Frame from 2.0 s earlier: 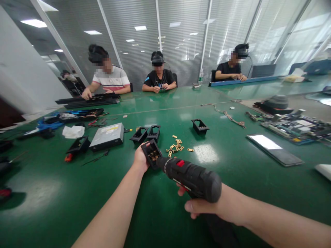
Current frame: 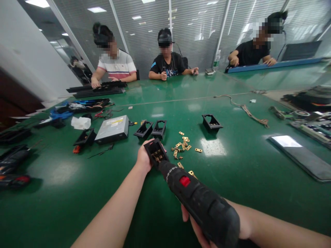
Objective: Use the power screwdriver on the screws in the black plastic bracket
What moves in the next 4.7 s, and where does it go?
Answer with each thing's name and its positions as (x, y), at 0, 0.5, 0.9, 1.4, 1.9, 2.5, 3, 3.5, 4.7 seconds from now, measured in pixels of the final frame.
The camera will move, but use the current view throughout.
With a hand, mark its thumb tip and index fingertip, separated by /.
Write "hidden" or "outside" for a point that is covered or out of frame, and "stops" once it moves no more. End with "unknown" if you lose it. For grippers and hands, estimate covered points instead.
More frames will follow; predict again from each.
black cordless power screwdriver: (198, 200) (194, 203) (194, 201) (189, 204) (193, 194) (203, 167) (204, 155) (205, 150) (196, 152)
black plastic bracket with brass terminals: (156, 153) (156, 152) (156, 153) (156, 154) (155, 154) (155, 152) (154, 151) (154, 152) (144, 146)
left hand: (152, 141)/(158, 143) (152, 141)/(158, 143) (152, 142)/(157, 142) (152, 142)/(155, 143) (151, 141)/(155, 143) (150, 142)/(152, 140) (148, 141)/(152, 142) (147, 141)/(152, 140) (133, 137)/(142, 134)
right hand: outside/(183, 221) outside/(185, 220) outside/(183, 222) outside/(179, 223) (202, 240)/(186, 208) (209, 193)/(195, 171) (213, 185)/(191, 164) (215, 176)/(198, 166) (203, 178)/(193, 168)

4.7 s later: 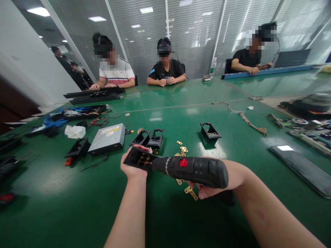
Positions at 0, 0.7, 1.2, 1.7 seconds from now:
black cordless power screwdriver: (195, 170) (139, 219) stops
black plastic bracket with brass terminals: (141, 159) (133, 158) (136, 158) (139, 159)
left hand: (129, 150)/(139, 147) (122, 151)/(130, 145) (129, 148)/(136, 145) (133, 148)/(142, 145)
right hand: (205, 203)/(192, 190) (128, 240)/(127, 225) outside/(129, 234) (134, 246)/(133, 233)

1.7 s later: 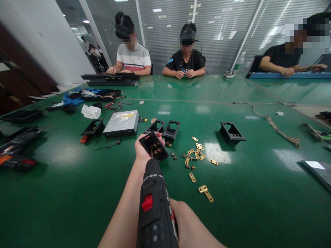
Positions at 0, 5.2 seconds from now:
black plastic bracket with brass terminals: (154, 147) (163, 149)
left hand: (149, 135)/(158, 133) (163, 136)/(168, 137)

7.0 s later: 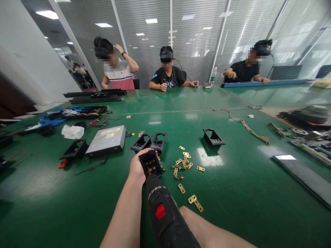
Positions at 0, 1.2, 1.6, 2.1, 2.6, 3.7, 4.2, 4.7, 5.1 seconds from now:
black cordless power screwdriver: (167, 217) hidden (167, 225) (166, 226) (167, 230) (163, 233) (157, 224) (163, 213) (162, 226)

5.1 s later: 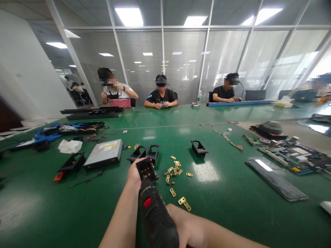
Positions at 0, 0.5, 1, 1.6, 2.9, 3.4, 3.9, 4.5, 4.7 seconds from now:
right hand: outside/(150, 234) outside outside outside outside outside/(159, 247) outside/(158, 240) outside outside

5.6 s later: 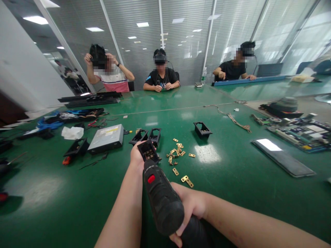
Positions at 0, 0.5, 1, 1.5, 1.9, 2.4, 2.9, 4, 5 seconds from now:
right hand: (180, 241)/(169, 230) (180, 241)/(171, 231) (181, 242)/(171, 230) (181, 241)/(170, 230) (181, 241)/(169, 229) (182, 242)/(170, 229) (181, 240)/(168, 229) (182, 240)/(173, 230) (184, 239)/(177, 234)

